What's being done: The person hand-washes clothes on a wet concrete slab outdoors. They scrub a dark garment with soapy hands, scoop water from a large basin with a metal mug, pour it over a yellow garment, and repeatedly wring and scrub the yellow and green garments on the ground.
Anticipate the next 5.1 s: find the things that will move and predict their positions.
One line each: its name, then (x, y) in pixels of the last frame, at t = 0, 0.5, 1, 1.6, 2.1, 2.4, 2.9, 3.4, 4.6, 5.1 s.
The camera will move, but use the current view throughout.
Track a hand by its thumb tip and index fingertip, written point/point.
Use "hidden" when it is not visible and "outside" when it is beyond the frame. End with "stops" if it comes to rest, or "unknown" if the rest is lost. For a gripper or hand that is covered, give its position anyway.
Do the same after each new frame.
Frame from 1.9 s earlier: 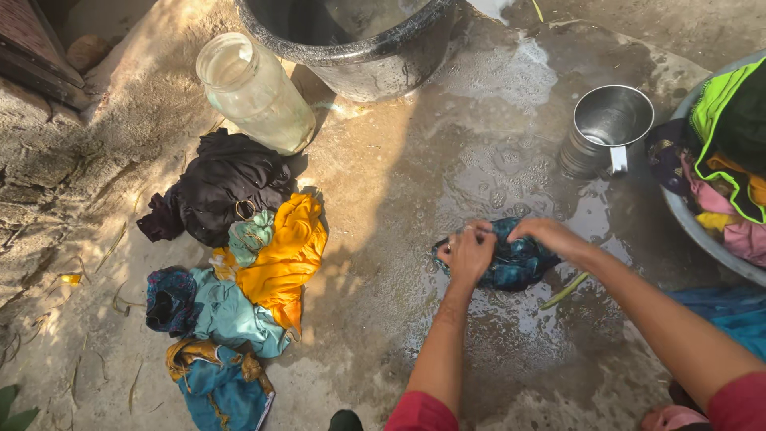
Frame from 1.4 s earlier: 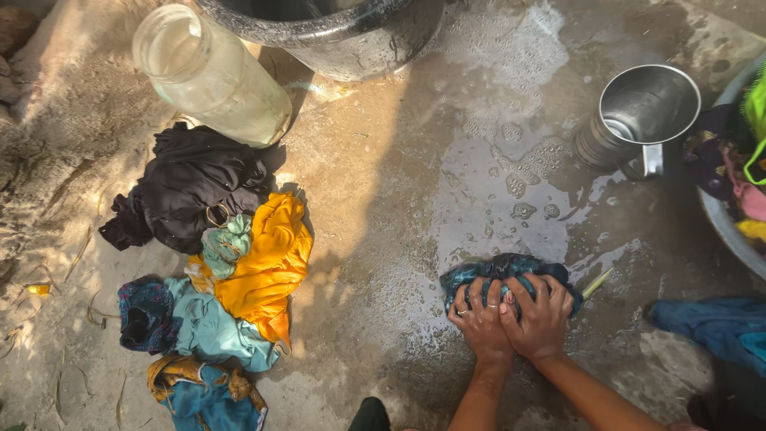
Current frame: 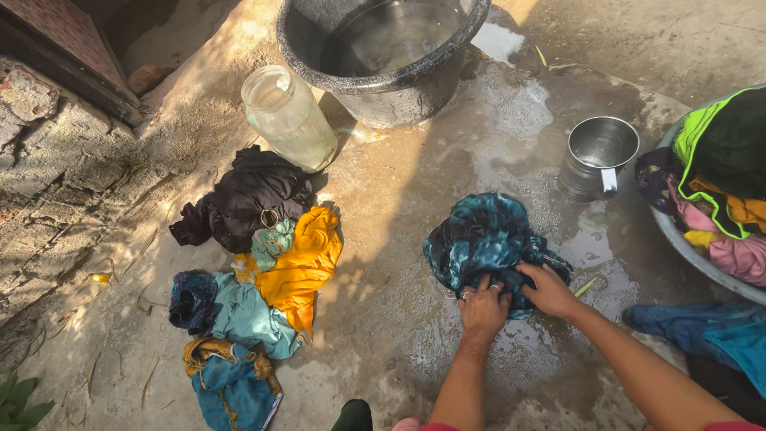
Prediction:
dark teal tie-dye garment: (491, 249) (486, 254) (586, 219) outside outside outside (707, 173) stops
yellow garment: (299, 266) (299, 266) (299, 266) (299, 266) (299, 266) (299, 266) (299, 266) (299, 266) (299, 266) (313, 258)
left hand: (512, 293)/(504, 279) (474, 257)/(461, 255) (523, 186)/(542, 178) outside (741, 193)/outside (726, 198)/(755, 151) (567, 144)/(566, 106) (470, 191)/(457, 158) (337, 295)/(323, 286) (332, 295)/(310, 266)
right hand: (514, 280)/(509, 258) (496, 273)/(495, 253) (572, 197)/(563, 179) outside outside outside (686, 85)/(695, 64) (513, 178)/(501, 152) (341, 284)/(322, 271) (343, 262)/(335, 261)

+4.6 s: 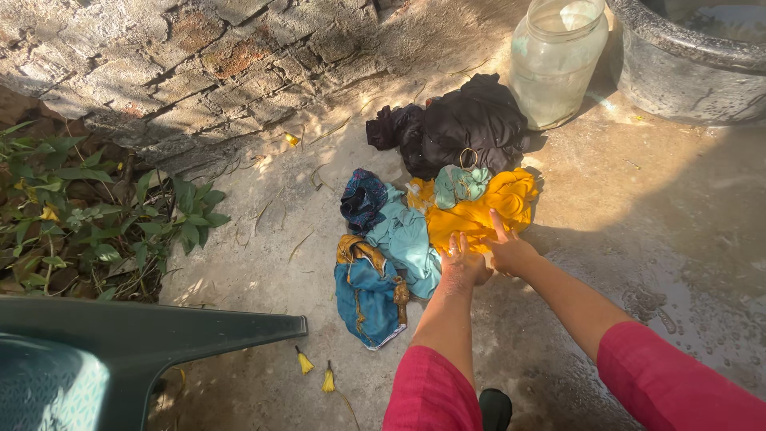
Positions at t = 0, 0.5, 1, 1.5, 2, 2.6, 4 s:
yellow garment: (481, 213) (490, 223) (607, 268) (730, 312) (706, 322) (703, 316) (717, 325)
small mint green cloth: (461, 184) (461, 184) (555, 226) outside (738, 223) (707, 217) (497, 275)
left hand: (493, 272)/(478, 254) (489, 270)/(478, 229) (616, 257)/(606, 246) outside (743, 389)/(719, 335) (717, 348)/(730, 340) outside
right hand: (496, 262)/(482, 239) (523, 246)/(515, 240) outside/(758, 276) outside (757, 286)/(765, 260) (708, 230)/(729, 207) outside

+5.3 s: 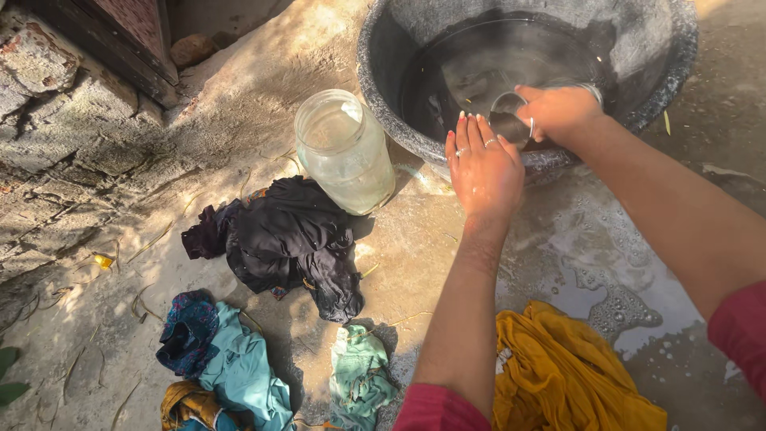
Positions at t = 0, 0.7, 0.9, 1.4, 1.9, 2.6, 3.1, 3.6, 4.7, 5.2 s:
yellow garment: (563, 374) (563, 374) (563, 374) (563, 374) (563, 374) (534, 396) (552, 407) (547, 415) outside outside
steel mug with handle: (512, 120) (517, 147) (511, 137) (542, 98) (707, 135) (664, 416) (684, 376) (759, 421) stops
left hand: (502, 140)/(479, 122) (499, 146)/(475, 123) (498, 146)/(476, 122) (517, 149)/(495, 128) (528, 228)/(519, 187) (584, 375)/(570, 365) outside/(599, 397) (583, 427)/(557, 389) (441, 382)/(433, 374) (484, 404)/(470, 392)
right hand: (538, 129)/(534, 128) (515, 149)/(518, 145) (517, 147)/(513, 135) (544, 104)/(558, 103) outside outside outside outside (529, 380)/(542, 364) (517, 417)/(518, 376)

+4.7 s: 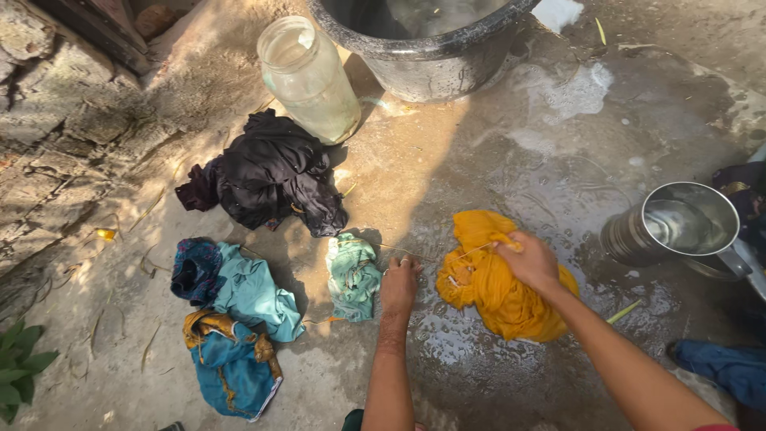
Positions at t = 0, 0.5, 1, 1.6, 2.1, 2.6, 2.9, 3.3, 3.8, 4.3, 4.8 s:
yellow garment: (503, 278) (512, 285) (509, 275) (523, 281) (523, 274) (526, 281) (527, 267) (528, 293) (528, 284) (538, 239) (540, 255)
left hand: (419, 265)/(413, 262) (450, 259)/(439, 256) (298, 245)/(270, 247) (504, 261)/(500, 249) (521, 230)/(515, 233) (521, 237)/(514, 236) (520, 266)/(516, 257) (524, 283)/(516, 264) (533, 266)/(526, 241) (537, 257)/(527, 241) (529, 242)/(509, 231)
right hand: (491, 245)/(503, 236) (478, 261)/(475, 231) (404, 245)/(396, 220) (526, 249)/(523, 255) (535, 233)/(527, 235) (530, 233)/(535, 230) (530, 247)/(540, 239) (531, 288)/(537, 273) (530, 269)/(538, 255) (543, 243)/(549, 228) (542, 243)/(543, 237)

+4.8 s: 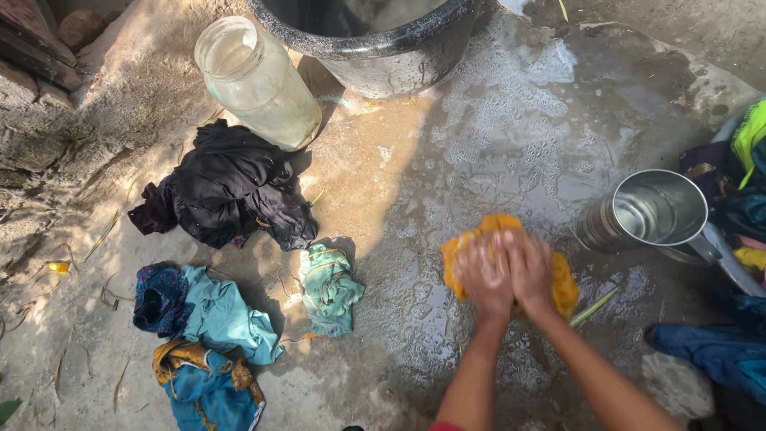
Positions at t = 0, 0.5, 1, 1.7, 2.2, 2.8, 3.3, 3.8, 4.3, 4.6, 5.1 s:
yellow garment: (507, 263) (502, 252) (518, 294) (516, 315) (510, 295) (529, 310) (513, 234) (506, 277) (496, 271) (496, 255) (497, 256)
steel mug with handle: (646, 212) (646, 212) (646, 212) (646, 212) (646, 212) (646, 212) (646, 212) (624, 209) (578, 241) (580, 230) (646, 201)
left hand: (499, 245)/(479, 235) (497, 219)/(471, 189) (509, 284)/(501, 260) (512, 325)/(493, 303) (494, 269)/(488, 276) (481, 251)/(480, 263) (497, 216)/(483, 189) (534, 284)/(537, 266) (537, 285)/(538, 256) (540, 281)/(533, 248) (512, 253)/(506, 239)
right hand: (512, 245)/(513, 237) (498, 215)/(506, 190) (508, 276)/(516, 258) (515, 319)/(517, 298) (508, 265)/(512, 272) (532, 266)/(532, 264) (591, 197)/(589, 173) (613, 244)/(628, 239) (580, 270)/(575, 267) (575, 266)/(569, 258) (632, 231)/(646, 227)

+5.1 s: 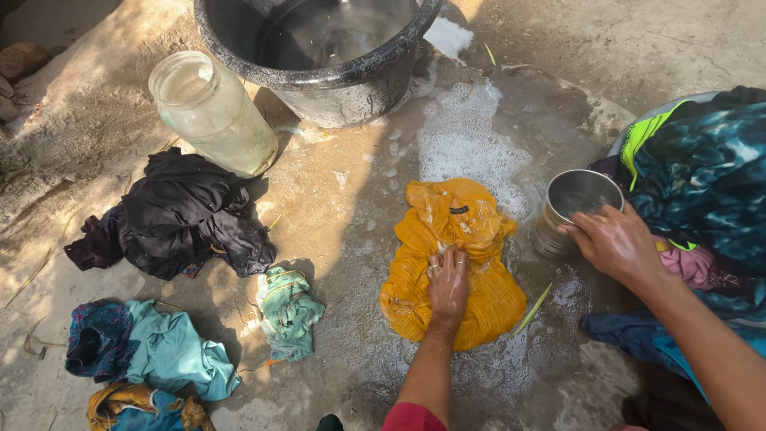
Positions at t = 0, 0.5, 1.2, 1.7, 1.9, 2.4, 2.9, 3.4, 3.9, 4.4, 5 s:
yellow garment: (455, 263) (470, 265) (466, 287) (472, 276) (456, 261) (464, 263) (467, 271) (462, 279) (470, 272) (464, 266) (461, 275)
left hand: (470, 263)/(464, 251) (440, 249)/(431, 243) (461, 244)/(436, 243) (450, 252)/(429, 251) (465, 258)/(451, 242) (463, 242)/(446, 237) (466, 241)/(453, 238) (456, 242)/(441, 243) (456, 255)/(449, 267) (454, 234)/(437, 217) (452, 244)/(447, 222)
right hand: (566, 233)/(577, 229) (501, 233)/(507, 205) (473, 246)/(474, 238) (481, 249)/(489, 239) (470, 252)/(473, 239) (477, 241)/(476, 237) (479, 239)/(484, 229) (468, 237)/(466, 230) (461, 235)/(462, 224) (462, 251)/(468, 239) (461, 249)/(466, 229)

